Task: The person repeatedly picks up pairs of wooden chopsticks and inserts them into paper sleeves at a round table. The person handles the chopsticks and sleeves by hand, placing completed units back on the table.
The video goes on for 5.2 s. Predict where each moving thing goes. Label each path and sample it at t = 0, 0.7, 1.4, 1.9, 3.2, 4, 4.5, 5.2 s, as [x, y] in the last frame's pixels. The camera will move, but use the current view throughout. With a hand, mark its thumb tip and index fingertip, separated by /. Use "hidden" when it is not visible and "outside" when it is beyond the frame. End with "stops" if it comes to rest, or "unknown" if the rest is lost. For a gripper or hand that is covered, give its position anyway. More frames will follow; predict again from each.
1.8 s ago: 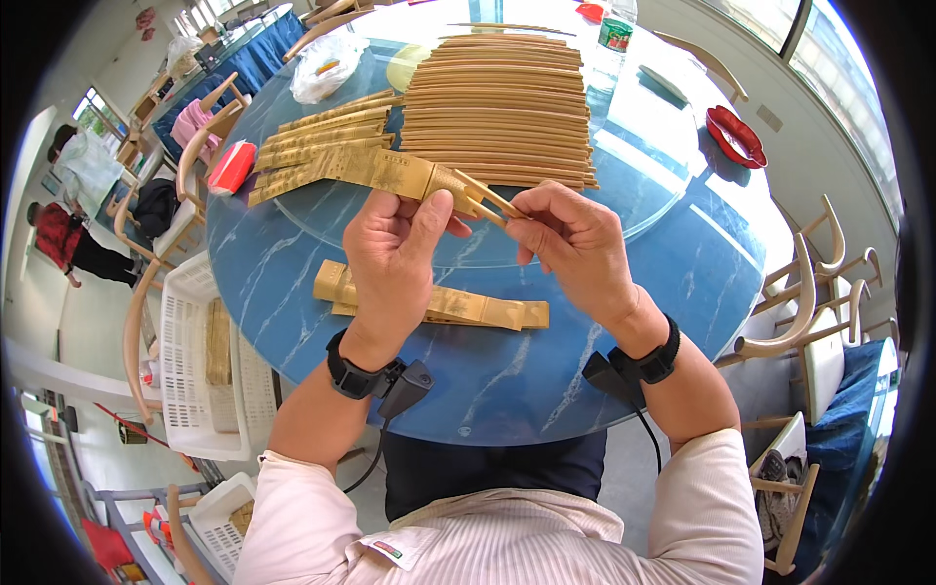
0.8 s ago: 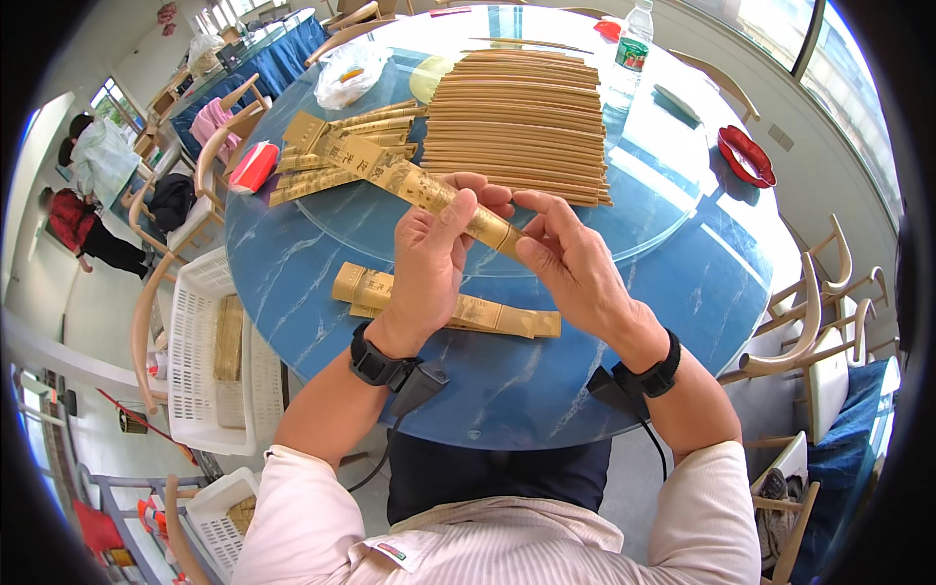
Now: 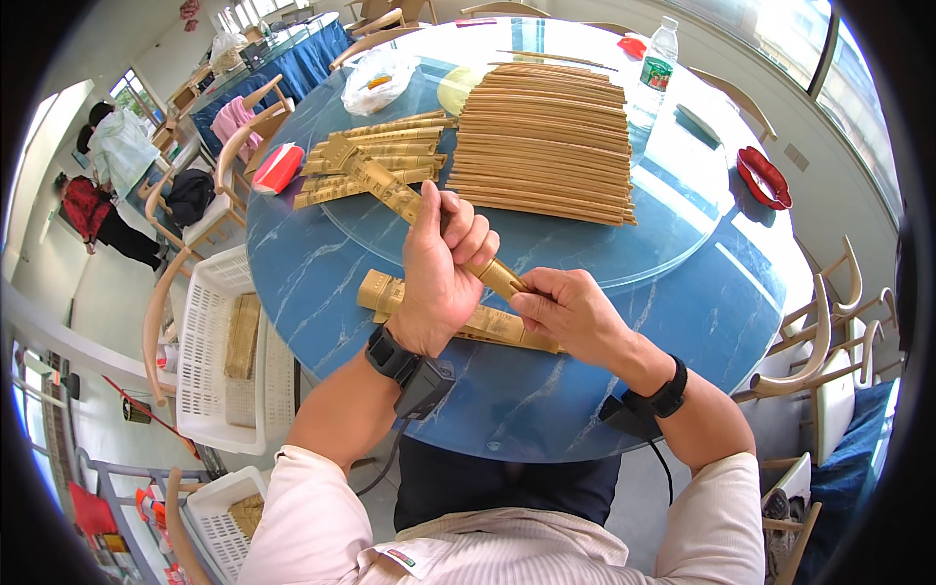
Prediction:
gold paper chopstick sleeve: [417, 214] [384, 208] [429, 216] [457, 185] [369, 182] stops
pair of wooden chopsticks: [521, 288] [490, 260] [520, 278] hidden hidden hidden hidden hidden
pair of wooden chopsticks: hidden hidden hidden hidden hidden [535, 240] [542, 246] [650, 232]
left hand: [416, 179]/[447, 207] [349, 168]/[374, 185] [434, 185]/[466, 206] [510, 203]/[504, 201] [339, 163]/[321, 155] [463, 239]/[465, 215] [476, 243]/[467, 231] [541, 337]/[542, 294]
right hand: [516, 301]/[518, 311] [531, 273]/[519, 289] [525, 267]/[516, 289] [561, 238]/[554, 246] [593, 218]/[587, 212] [608, 201]/[602, 202] [587, 210]/[589, 200] [648, 160]/[634, 179]

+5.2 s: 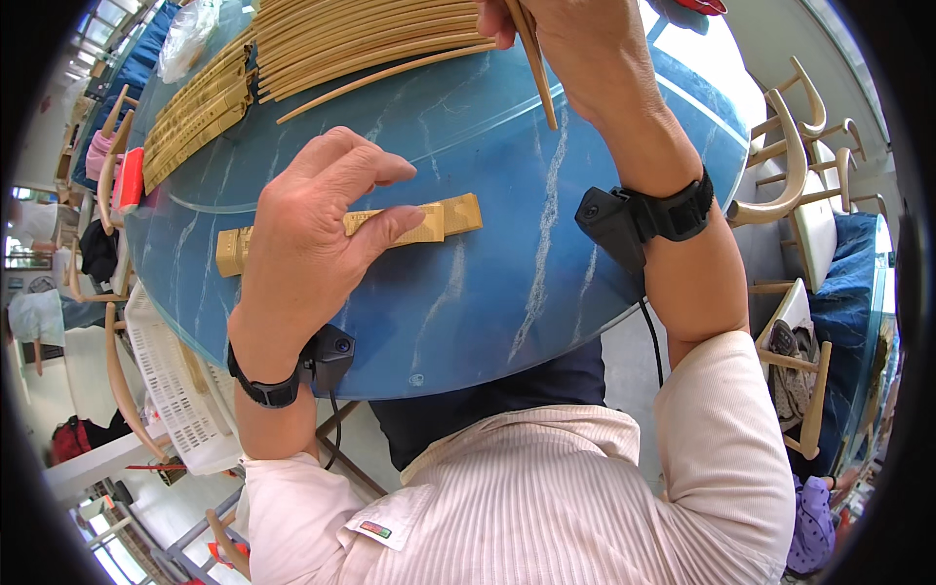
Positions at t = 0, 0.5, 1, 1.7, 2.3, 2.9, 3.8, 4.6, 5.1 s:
gold paper chopstick sleeve: [358, 227] [379, 223] [366, 163] [300, 99] [211, 121] [256, 92] [294, 77] [205, 150] [233, 140]
pair of wooden chopsticks: [526, 37] [494, 54] [386, 59] [415, 8] [413, 63] [401, 96] [418, 170] [347, 163] [362, 183]
left hand: [414, 228]/[393, 171] [407, 252]/[410, 198] [398, 173]/[374, 118] [284, 112]/[310, 101] [210, 119]/[229, 94] [244, 105]/[262, 105] [291, 100]/[309, 100] [162, 134]/[174, 125] [209, 115]/[238, 118]
right hand: outside outside [379, 124]/[403, 100] [393, 63]/[413, 50] [404, 91]/[425, 84] [383, 111]/[406, 123] [374, 128]/[400, 195] [395, 174]/[412, 195] [386, 194]/[415, 219]

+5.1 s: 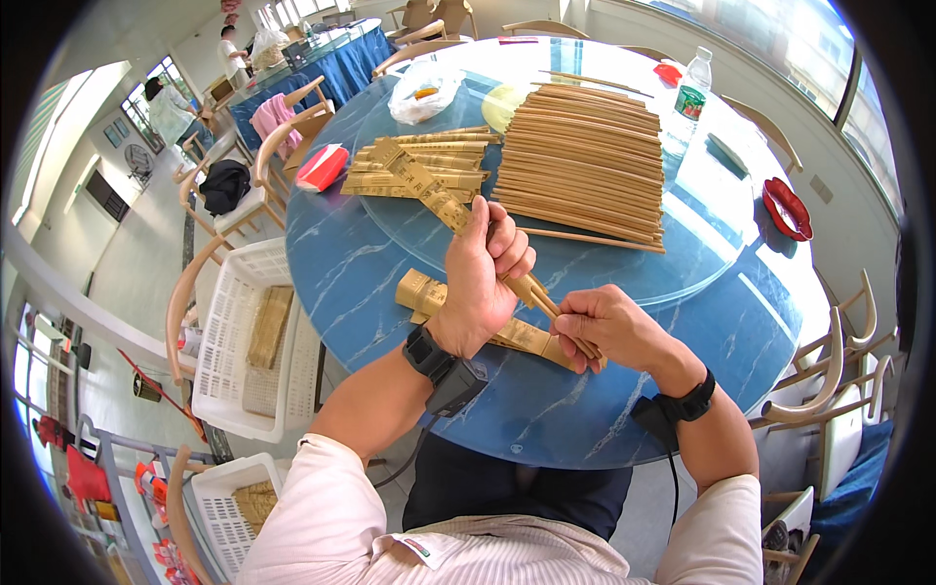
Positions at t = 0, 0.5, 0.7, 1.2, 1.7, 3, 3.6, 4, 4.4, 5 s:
gold paper chopstick sleeve: [450, 212] [401, 203] [404, 202] [447, 220] [474, 222] [508, 223] [504, 199] [414, 176] [424, 179] [424, 179]
pair of wooden chopsticks: [547, 304] [522, 270] [522, 272] [540, 293] hidden hidden hidden hidden hidden hidden
left hand: [475, 195]/[499, 214] [401, 174]/[424, 187] [397, 175]/[421, 187] [453, 191]/[480, 211] [487, 202]/[515, 230] [436, 171]/[444, 178] [556, 224]/[557, 236] [465, 174]/[471, 193] [532, 251]/[528, 241] [499, 247]/[498, 228]
right hand: [559, 319]/[568, 343] [571, 297]/[558, 291] [567, 293]/[558, 298] [552, 302]/[556, 322] [548, 309]/[555, 323] [596, 281]/[597, 282] [602, 262]/[597, 266] [601, 259]/[596, 262] [624, 234]/[620, 240] [644, 221]/[646, 223]

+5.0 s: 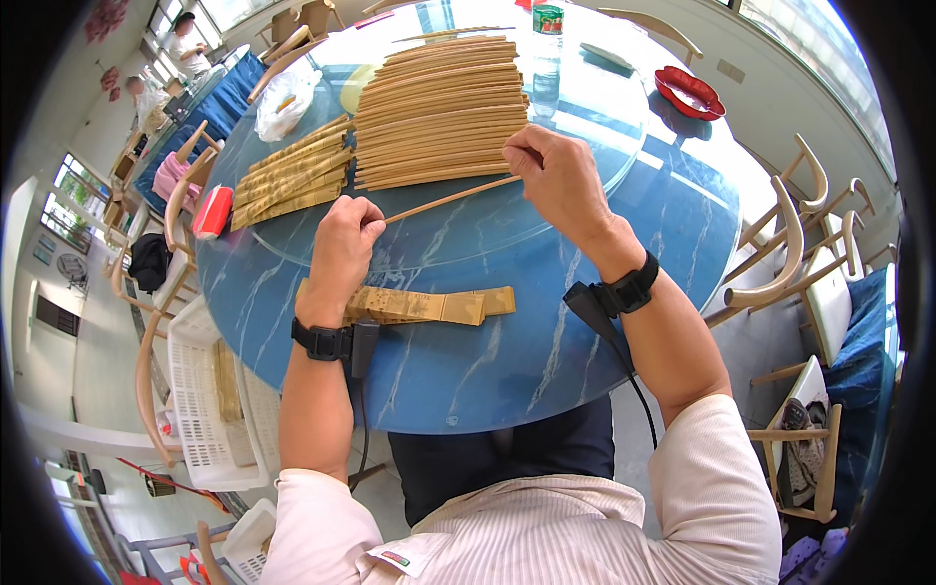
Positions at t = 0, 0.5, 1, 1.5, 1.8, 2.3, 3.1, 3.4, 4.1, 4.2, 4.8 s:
gold paper chopstick sleeve: [407, 306] [407, 306] [407, 306] [407, 306] [407, 306] [407, 306] [428, 309] [423, 297] [415, 199] [411, 200] [309, 186]
pair of wooden chopsticks: [450, 199] [441, 195] [448, 198] [444, 196] [442, 196] [439, 200] [521, 178] [461, 211] [493, 175] [489, 178] [471, 193]
left hand: [380, 228]/[374, 210] [372, 217]/[366, 188] [379, 221]/[372, 211] [365, 223]/[360, 215] [360, 221]/[357, 213] [375, 196]/[376, 189] [447, 328]/[453, 292] [446, 318]/[446, 281] [447, 223]/[462, 227] [431, 217]/[443, 221] [350, 189]/[363, 184]
right hand: [509, 149]/[514, 151] [512, 159]/[513, 160] [510, 156]/[515, 158] [517, 155]/[518, 158] [515, 154]/[517, 158] [461, 214]/[461, 187] [504, 131]/[500, 153] [460, 222]/[476, 230] [468, 189]/[484, 180] [465, 188]/[480, 180] [472, 200]/[475, 196]

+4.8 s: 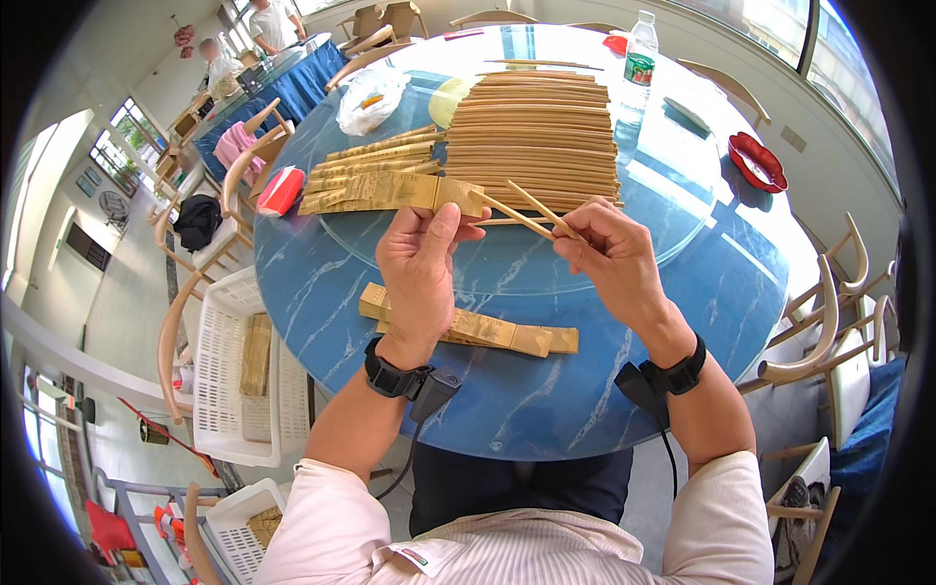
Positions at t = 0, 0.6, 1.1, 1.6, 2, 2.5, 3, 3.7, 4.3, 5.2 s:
gold paper chopstick sleeve: [402, 192] [429, 195] [410, 178] [427, 186] [433, 177] [422, 232] [436, 227] [401, 229] [415, 200] [373, 198]
pair of wooden chopsticks: [559, 233] [558, 244] [525, 243] [526, 242] [537, 252] [478, 278] [484, 276] [492, 286] hidden hidden
left hand: [448, 204]/[461, 203] [469, 219]/[477, 213] [449, 210]/[455, 211] [460, 215]/[466, 215] [518, 249]/[523, 248] [396, 195]/[418, 207] [408, 193]/[426, 219] [388, 190]/[426, 211] [501, 215]/[504, 214] [408, 205]/[410, 171]
right hand: [558, 239]/[561, 236] [552, 245]/[548, 245] [547, 255]/[554, 279] [545, 249]/[548, 275] [535, 251]/[542, 278] [496, 301]/[493, 266] [492, 295]/[496, 306] [511, 296]/[507, 296] [547, 254]/[545, 262] [558, 245]/[555, 243]

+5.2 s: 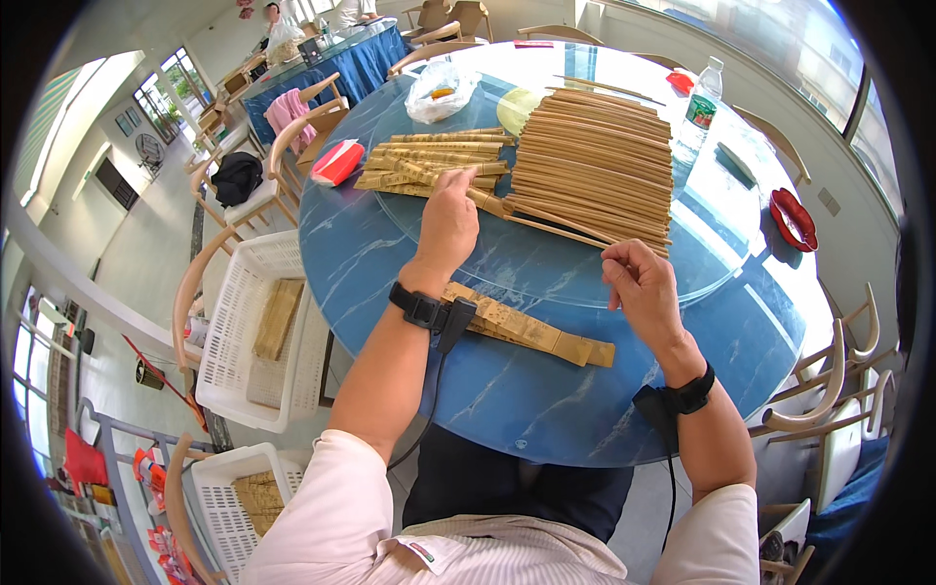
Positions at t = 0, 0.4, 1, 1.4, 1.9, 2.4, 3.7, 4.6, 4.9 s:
gold paper chopstick sleeve: [446, 186] [430, 195] [418, 198] stops
gold paper chopstick sleeve: [512, 323] [512, 323] [512, 323] [512, 323] [512, 323] [512, 323] [512, 323] [536, 335] [542, 302]
pair of wooden chopsticks: hidden hidden [563, 232] [555, 235] [564, 240] [576, 260] [564, 241] [665, 310] [606, 261]
left hand: [470, 200]/[478, 168] [471, 215]/[479, 200] [458, 207]/[463, 179] [505, 238]/[509, 219] [509, 241]/[505, 213] [520, 254]/[512, 244] [531, 221]/[532, 189] [530, 358]/[559, 324] [555, 340]/[564, 297]
right hand: [608, 265]/[605, 263] [605, 274]/[603, 262] [606, 269]/[605, 256] [612, 269]/[611, 252] [615, 266]/[617, 243] [620, 267]/[624, 247] [600, 275]/[595, 280] [681, 206]/[662, 235] [585, 282]/[601, 284]

